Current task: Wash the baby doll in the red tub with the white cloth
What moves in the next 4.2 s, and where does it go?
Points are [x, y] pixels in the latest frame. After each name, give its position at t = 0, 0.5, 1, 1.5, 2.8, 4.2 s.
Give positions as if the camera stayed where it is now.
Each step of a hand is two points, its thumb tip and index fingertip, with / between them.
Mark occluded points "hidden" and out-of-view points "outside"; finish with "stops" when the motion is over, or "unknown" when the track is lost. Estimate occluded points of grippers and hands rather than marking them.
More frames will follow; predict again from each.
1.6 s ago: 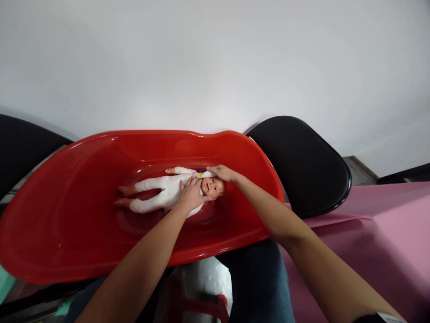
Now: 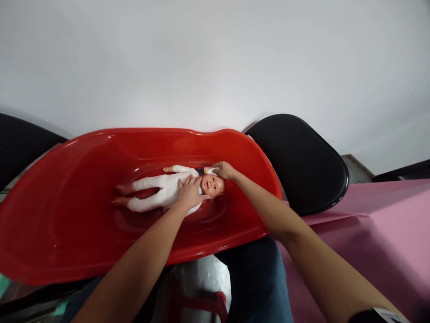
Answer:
white cloth with yellow print: [211, 170] [211, 172] [213, 171] [212, 171] [226, 178] [230, 195]
right hand: [212, 169]/[211, 171] [210, 173]/[210, 173] [211, 172]/[212, 173] [213, 172]/[212, 173] [218, 173]/[223, 177] [222, 198]/[221, 197]

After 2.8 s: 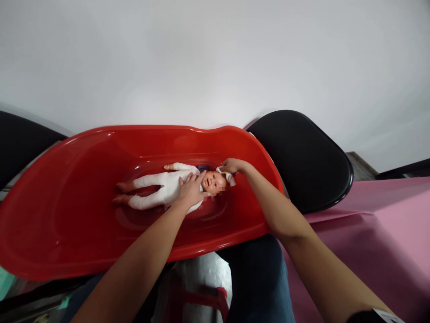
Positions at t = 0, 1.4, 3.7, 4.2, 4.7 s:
white cloth with yellow print: [227, 176] [231, 193] [212, 197] [218, 193] [209, 198]
left hand: [208, 191]/[205, 172] [208, 191]/[204, 171] [208, 187]/[202, 170] [207, 186]/[201, 169] [199, 186]/[200, 170]
right hand: [219, 171]/[224, 174] [223, 196]/[222, 194] [213, 189]/[215, 191] [212, 187]/[214, 185] [208, 191]/[210, 192]

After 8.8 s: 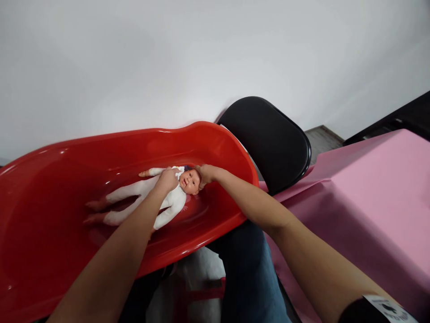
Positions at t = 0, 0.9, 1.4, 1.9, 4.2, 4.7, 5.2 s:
white cloth with yellow print: [178, 171] [189, 202] [191, 205] [196, 204] [196, 197] [193, 193] [175, 186]
left hand: [175, 176]/[179, 172] [186, 197]/[182, 193] [189, 198]/[187, 197] [197, 203]/[198, 198] [189, 197]/[189, 197] [186, 189]/[183, 191] [166, 183]/[173, 179]
right hand: [202, 186]/[197, 180] [209, 191]/[200, 183] [208, 192]/[199, 183] [194, 182]/[192, 176] unknown

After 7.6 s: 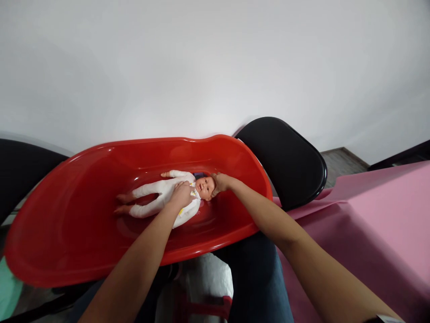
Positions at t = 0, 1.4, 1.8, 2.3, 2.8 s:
right hand: [212, 199]/[207, 187] [215, 191]/[213, 187] [213, 192]/[212, 186] [209, 191]/[207, 182] [199, 189]/[198, 167]

